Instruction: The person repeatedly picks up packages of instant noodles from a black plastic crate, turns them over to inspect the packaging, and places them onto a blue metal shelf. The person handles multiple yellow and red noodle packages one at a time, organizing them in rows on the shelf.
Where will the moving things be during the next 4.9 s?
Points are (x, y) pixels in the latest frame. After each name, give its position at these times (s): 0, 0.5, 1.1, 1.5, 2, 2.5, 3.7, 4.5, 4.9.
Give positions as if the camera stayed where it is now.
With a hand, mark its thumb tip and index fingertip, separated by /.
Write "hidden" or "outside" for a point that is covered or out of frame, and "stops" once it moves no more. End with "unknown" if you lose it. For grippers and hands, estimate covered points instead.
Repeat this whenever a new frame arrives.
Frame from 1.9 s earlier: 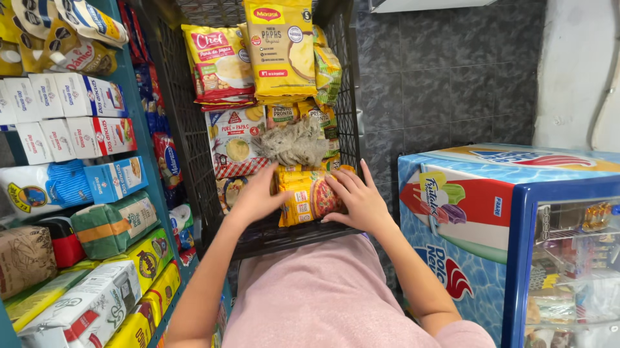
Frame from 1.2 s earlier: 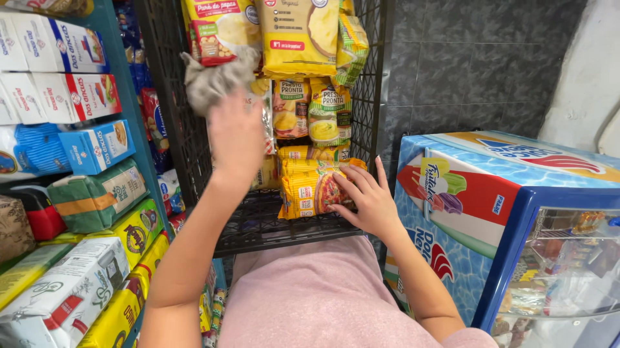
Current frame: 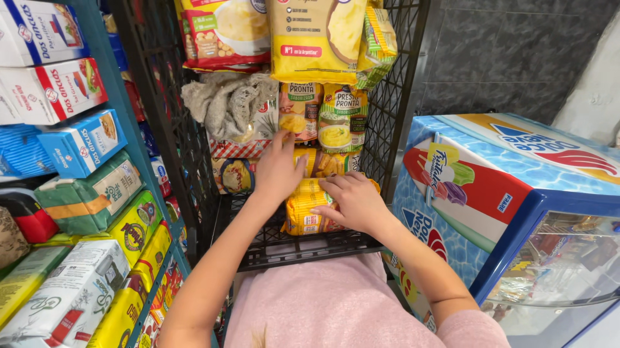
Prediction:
yellow Presto Pronta package: (322, 208) (323, 211) (331, 214) (335, 224) (308, 225) (300, 229) (303, 211) (303, 205) (319, 247)
left hand: (307, 163)/(296, 144) (305, 191)/(299, 170) (317, 195)/(303, 189) (323, 187)/(308, 178) (318, 225)/(279, 195) (319, 231)/(288, 202) (306, 214)/(292, 193) (299, 203)/(290, 188) (330, 246)/(283, 206)
right hand: (312, 216)/(320, 188) (324, 180)/(321, 172) (268, 164)/(285, 173) (297, 209)/(273, 169) (289, 163)/(277, 149) (276, 130)/(273, 144) (288, 163)/(281, 156) (288, 166)/(283, 161) (293, 166)/(278, 167)

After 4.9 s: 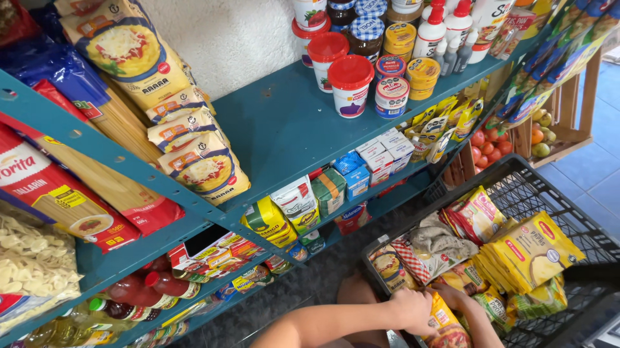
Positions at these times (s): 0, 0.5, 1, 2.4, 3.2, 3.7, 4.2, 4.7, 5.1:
yellow Presto Pronta package: (445, 327) (448, 340) (450, 329) (449, 335) (455, 347) (455, 330) stops
cream Verizzia polenta bag: (391, 269) (391, 269) (391, 269) (392, 277) (396, 277) (408, 262) (424, 267) (392, 257) (382, 247)
left hand: (443, 341)/(426, 295) (438, 347)/(423, 307) (438, 341)/(423, 304) outside/(423, 315) outside/(426, 310) (419, 286)/(427, 264) (415, 252)/(423, 230) (374, 247)/(378, 247) (374, 239)/(361, 255)
right hand: (423, 304)/(411, 295) (421, 299)/(430, 308) (420, 295)/(430, 303) (387, 267)/(396, 269) (381, 262)/(389, 259) (421, 277)/(427, 276) (439, 288)/(448, 295) (399, 272)/(421, 250) (399, 258)/(407, 247)

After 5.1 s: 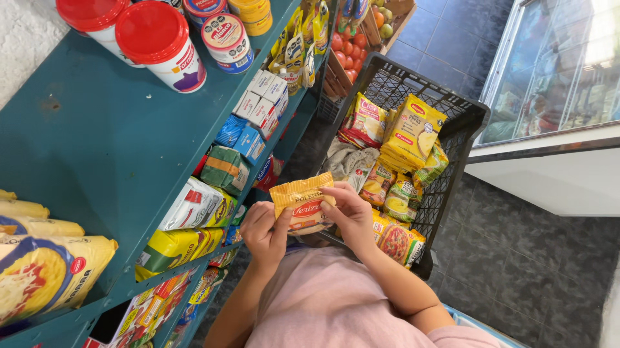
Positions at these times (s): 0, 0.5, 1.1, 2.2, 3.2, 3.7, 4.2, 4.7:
cream Verizzia polenta bag: (303, 205) (298, 207) (293, 204) (266, 201) outside outside outside outside
left hand: (292, 209)/(288, 229) (283, 203)/(283, 202) (277, 197)/(283, 204) (273, 217)/(214, 178) (134, 228)/(101, 225) (140, 229)/(120, 218) stops
right hand: (323, 209)/(324, 194) (324, 203)/(321, 189) (313, 195)/(306, 187) (278, 229)/(282, 174) outside outside outside outside

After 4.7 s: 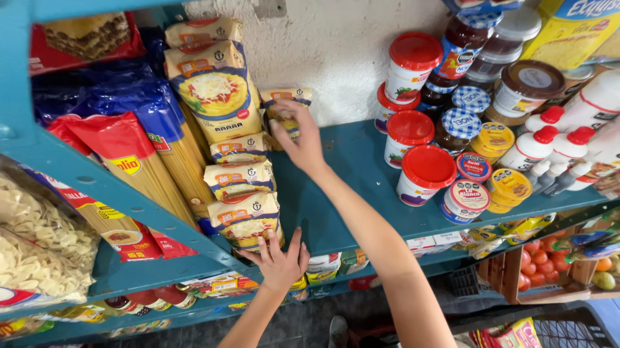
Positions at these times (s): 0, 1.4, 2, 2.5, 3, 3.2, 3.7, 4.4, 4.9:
cream Verizzia polenta bag: (213, 92) (290, 136) (289, 131) (302, 140) hidden hidden hidden hidden hidden
left hand: (304, 251)/(301, 233) (301, 249)/(298, 239) (300, 246)/(299, 230) (302, 250)/(296, 232) (345, 285)/(344, 276) outside outside outside outside
right hand: (275, 127)/(277, 107) (276, 156)/(295, 137) (290, 168)/(312, 128) (318, 190)/(329, 174) outside outside outside outside outside

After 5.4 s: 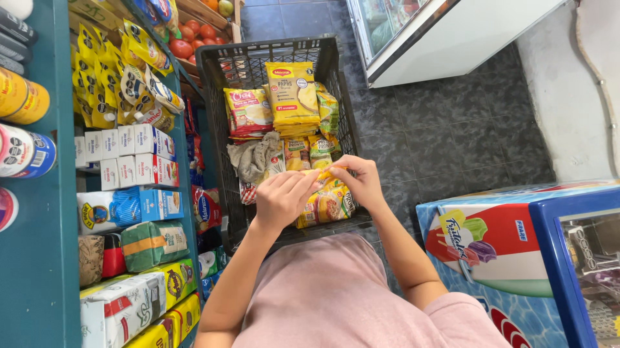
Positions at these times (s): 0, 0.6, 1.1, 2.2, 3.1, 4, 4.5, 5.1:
yellow Presto Pronta package: (321, 186) (324, 195) (324, 192) (262, 257) (284, 231) (298, 168) (300, 168) (314, 165)
left hand: (319, 186)/(320, 178) (318, 191)/(316, 195) (313, 188)/(311, 175) (239, 204)/(263, 232) (290, 232)/(311, 236) (239, 205)/(262, 173) (241, 190)/(261, 176) (281, 207)/(287, 195)
right hand: (330, 175)/(328, 175) (334, 177)/(330, 180) (327, 181)/(326, 175) (302, 267)/(286, 222) (286, 167)/(283, 162) (352, 132)/(365, 114) (324, 188)/(321, 172) (323, 167)/(331, 156)

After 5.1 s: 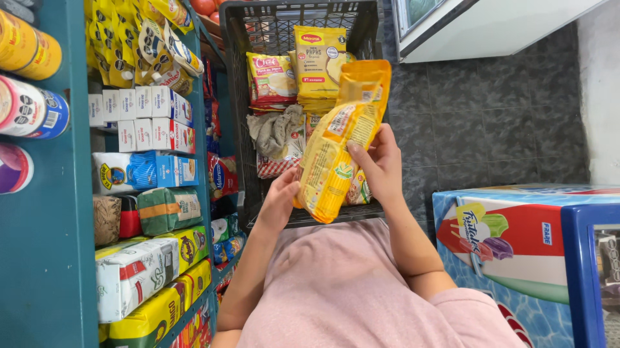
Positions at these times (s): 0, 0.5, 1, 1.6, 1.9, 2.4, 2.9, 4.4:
yellow Presto Pronta package: (340, 145) (312, 146) (311, 154) (306, 157) (307, 156) (307, 157) (329, 178) (345, 173)
left hand: (300, 187)/(307, 174) (333, 220)/(292, 161) (346, 230)/(297, 166) (344, 229)/(287, 172) (346, 229)/(289, 173) (347, 230)/(288, 173) (332, 253)/(311, 181) (334, 169)/(337, 181)
right hand: (351, 150)/(361, 138) (341, 202)/(339, 148) (333, 222)/(336, 171) (335, 225)/(338, 174) (339, 223)/(340, 173) (342, 224)/(339, 172) (374, 140)/(342, 114) (351, 167)/(348, 156)

